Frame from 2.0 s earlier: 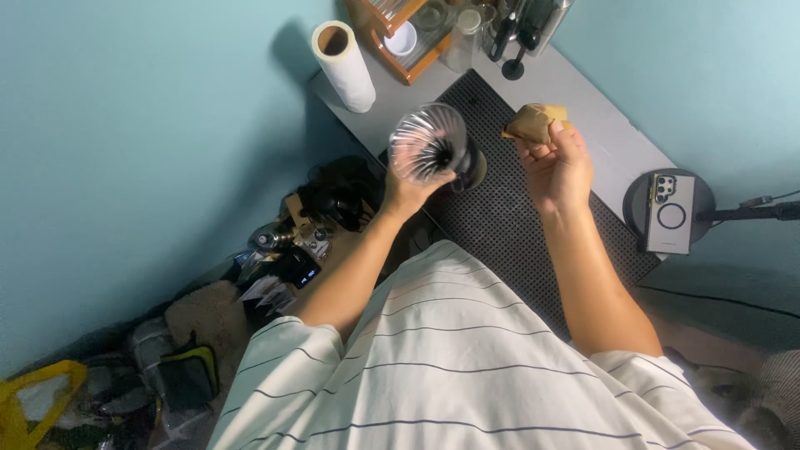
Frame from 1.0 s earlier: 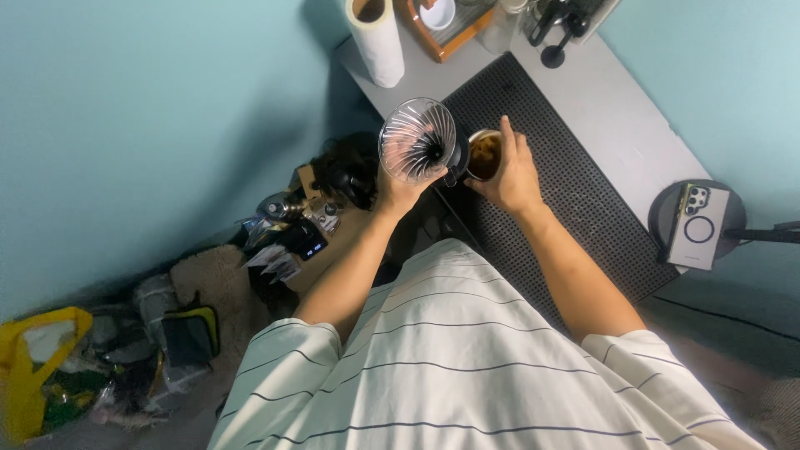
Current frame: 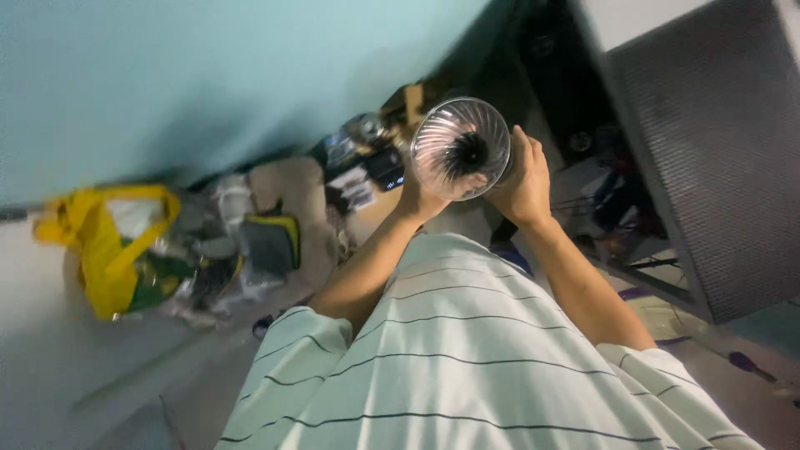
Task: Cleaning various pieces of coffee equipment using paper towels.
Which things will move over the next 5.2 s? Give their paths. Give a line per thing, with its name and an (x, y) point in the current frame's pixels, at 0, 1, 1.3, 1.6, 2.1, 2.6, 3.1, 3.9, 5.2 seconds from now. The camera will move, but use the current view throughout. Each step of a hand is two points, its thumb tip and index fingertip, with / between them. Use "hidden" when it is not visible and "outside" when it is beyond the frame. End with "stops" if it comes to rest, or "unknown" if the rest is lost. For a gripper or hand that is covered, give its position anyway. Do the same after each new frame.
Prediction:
clear ribbed coffee dripper: (460, 149) (381, 223) (403, 216) (412, 210) (412, 207) (418, 193) stops
used brown coffee filter: hidden (412, 207) (427, 213) (433, 214) (436, 218) (443, 214) (473, 230) hidden hidden
dark paper cup: (502, 179) (403, 205) (422, 212) (428, 214) (433, 218) (441, 214) (474, 230) (466, 254) (577, 250)
left hand: (485, 179)/(465, 126) (386, 227)/(369, 207) (404, 218)/(393, 201) (412, 212)/(403, 199) (412, 209)/(397, 192) (410, 239)/(396, 229) (465, 227)/(469, 212) (454, 259)/(447, 254) (514, 236)/(515, 210)
right hand: (476, 177)/(519, 125) (403, 227)/(426, 193) (421, 231)/(440, 203) (426, 232)/(444, 204) (427, 237)/(448, 209) (430, 232)/(456, 207) (457, 248)/(489, 227) (458, 258)/(480, 255) (507, 244)/(537, 236)

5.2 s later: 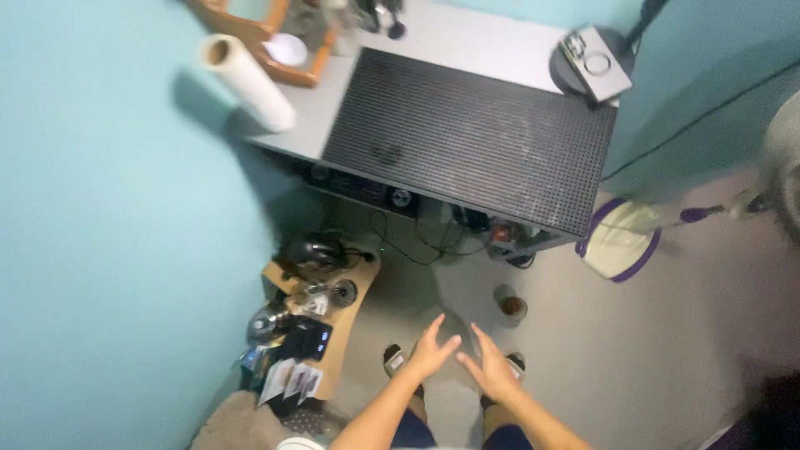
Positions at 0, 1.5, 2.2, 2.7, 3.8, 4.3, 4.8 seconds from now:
black coffee scoop: (396, 20) (396, 20) outside outside (312, 119) (297, 118) (261, 115)
paper towel roll: (250, 85) (250, 85) (250, 85) (250, 85) (250, 85) (326, 30) (348, 81)
left hand: (458, 340)/(441, 314) (437, 14)/(408, 14) outside outside (314, 87)/(332, 93) (322, 81)/(312, 86) (289, 71)/(284, 89)
right hand: (458, 358)/(474, 324) outside outside outside outside/(369, 20) (316, 14)/outside (275, 1)/(254, 5)

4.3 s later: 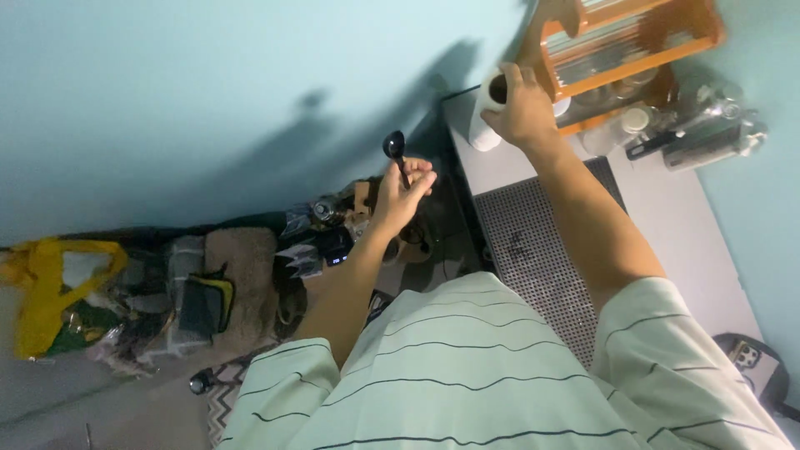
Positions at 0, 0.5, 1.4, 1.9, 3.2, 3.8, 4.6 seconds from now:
black coffee scoop: (400, 162) (372, 150) (257, 174) (284, 178) (297, 169) (502, 86) (509, 94)
paper towel roll: (492, 110) (452, 177) (308, 203) (309, 197) (317, 175) (529, 74) (552, 64)
paper towel sheet: hidden hidden (337, 194) (375, 175) (462, 178) (590, 201) (609, 191)
left hand: (430, 174)/(424, 165) (407, 166)/(400, 159) (277, 202)/(294, 176) (280, 200)/(315, 193) (332, 198)/(315, 161) (538, 106)/(516, 64) (542, 110)/(510, 76)
right hand: (484, 114)/(505, 63) (437, 131)/(435, 98) (341, 187)/(329, 194) (423, 156)/(409, 160) (487, 171)/(501, 153) (628, 197)/(634, 188) (647, 187)/(650, 178)

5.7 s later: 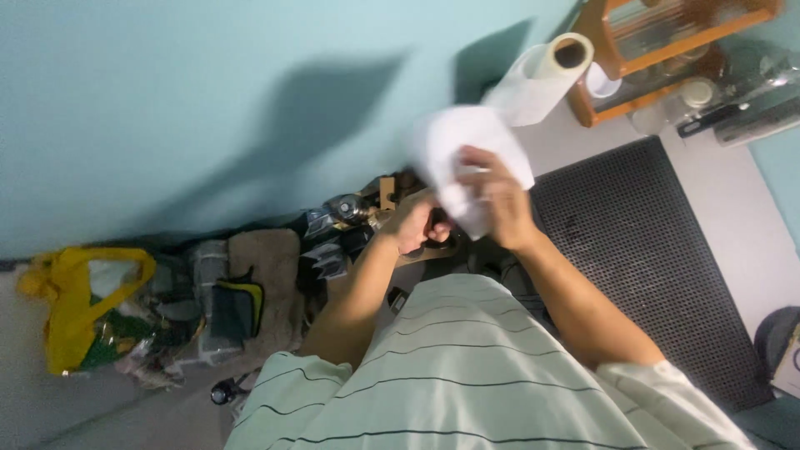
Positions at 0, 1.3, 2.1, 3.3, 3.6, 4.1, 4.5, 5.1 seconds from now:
black coffee scoop: (435, 220) (354, 191) (332, 168) (343, 163) (342, 173) (332, 176) (348, 174) (352, 211)
paper towel sheet: (469, 159) (454, 170) (416, 191) (422, 194) (419, 194) (421, 216) (425, 203) (352, 190)
left hand: (448, 194)/(451, 204) (365, 184)/(379, 204) (375, 198)/(343, 188) (390, 190)/(361, 185) (384, 184)/(362, 188) (373, 188)/(353, 188) (396, 198)/(366, 193) (335, 193)/(366, 224)
right hand: (487, 186)/(466, 160) (473, 174)/(464, 171) (455, 165)/(451, 173) (441, 108)/(426, 103) (423, 191)/(425, 194) (448, 193)/(438, 201) (441, 184)/(423, 169) (357, 210)/(344, 185)

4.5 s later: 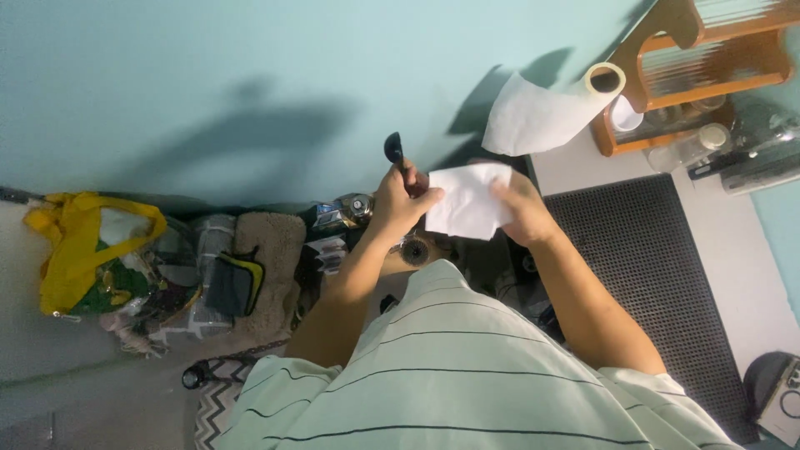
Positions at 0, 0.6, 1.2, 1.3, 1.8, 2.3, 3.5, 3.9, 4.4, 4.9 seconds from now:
black coffee scoop: (399, 161) (396, 196) (360, 197) (364, 199) (390, 185) (422, 201) (398, 188) (352, 171) (343, 173) (326, 202)
paper towel sheet: (469, 200) (404, 174) (382, 205) (380, 203) (428, 177) (417, 182) (438, 152) (379, 194) (358, 193) (360, 220)
left hand: (440, 191)/(412, 182) (383, 177)/(407, 211) (353, 208)/(370, 201) (355, 196)/(375, 220) (390, 196)/(399, 208) (420, 213)/(413, 216) (398, 202)/(410, 209) (341, 174)/(376, 170) (348, 181)/(370, 169) (309, 197)/(339, 169)
right hand: (489, 183)/(473, 168) (405, 195)/(397, 169) (383, 188)/(358, 182) (373, 199)/(361, 180) (451, 158)/(428, 152) (418, 177)/(416, 194) (448, 148)/(439, 158) (402, 235)/(369, 201) (380, 206)/(374, 174) (365, 206)/(353, 212)

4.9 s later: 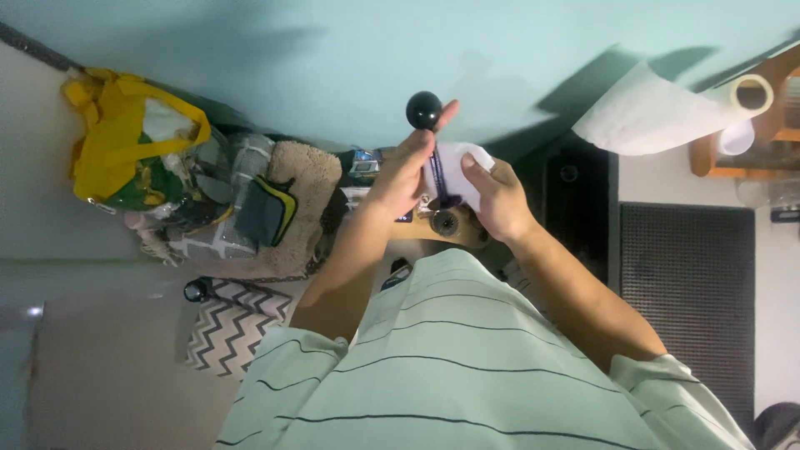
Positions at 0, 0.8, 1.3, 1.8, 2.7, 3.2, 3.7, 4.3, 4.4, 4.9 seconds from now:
black coffee scoop: (432, 144) (428, 194) (444, 151) (432, 126) (362, 181) (397, 210) (399, 223) stops
paper towel sheet: (458, 172) (445, 143) (469, 143) (492, 97) (407, 205) (396, 240) (405, 243) (401, 236) (401, 237) (407, 248)
left hand: (422, 134)/(454, 111) (436, 160)/(446, 154) (443, 160)/(446, 141) (429, 124)/(426, 103) (361, 191)/(361, 175) (388, 231)/(393, 218) (397, 245)/(399, 236) (394, 240)/(394, 230) (393, 241)/(393, 229) (375, 245)/(372, 234)
right hand: (470, 160)/(451, 162) (440, 179)/(435, 136) (485, 164)/(456, 143) (500, 110)/(487, 81) (394, 201)/(400, 196) (390, 229)/(400, 227) (400, 237)/(406, 235) (397, 229)/(406, 229) (397, 231)/(406, 230) (409, 236)/(412, 242)

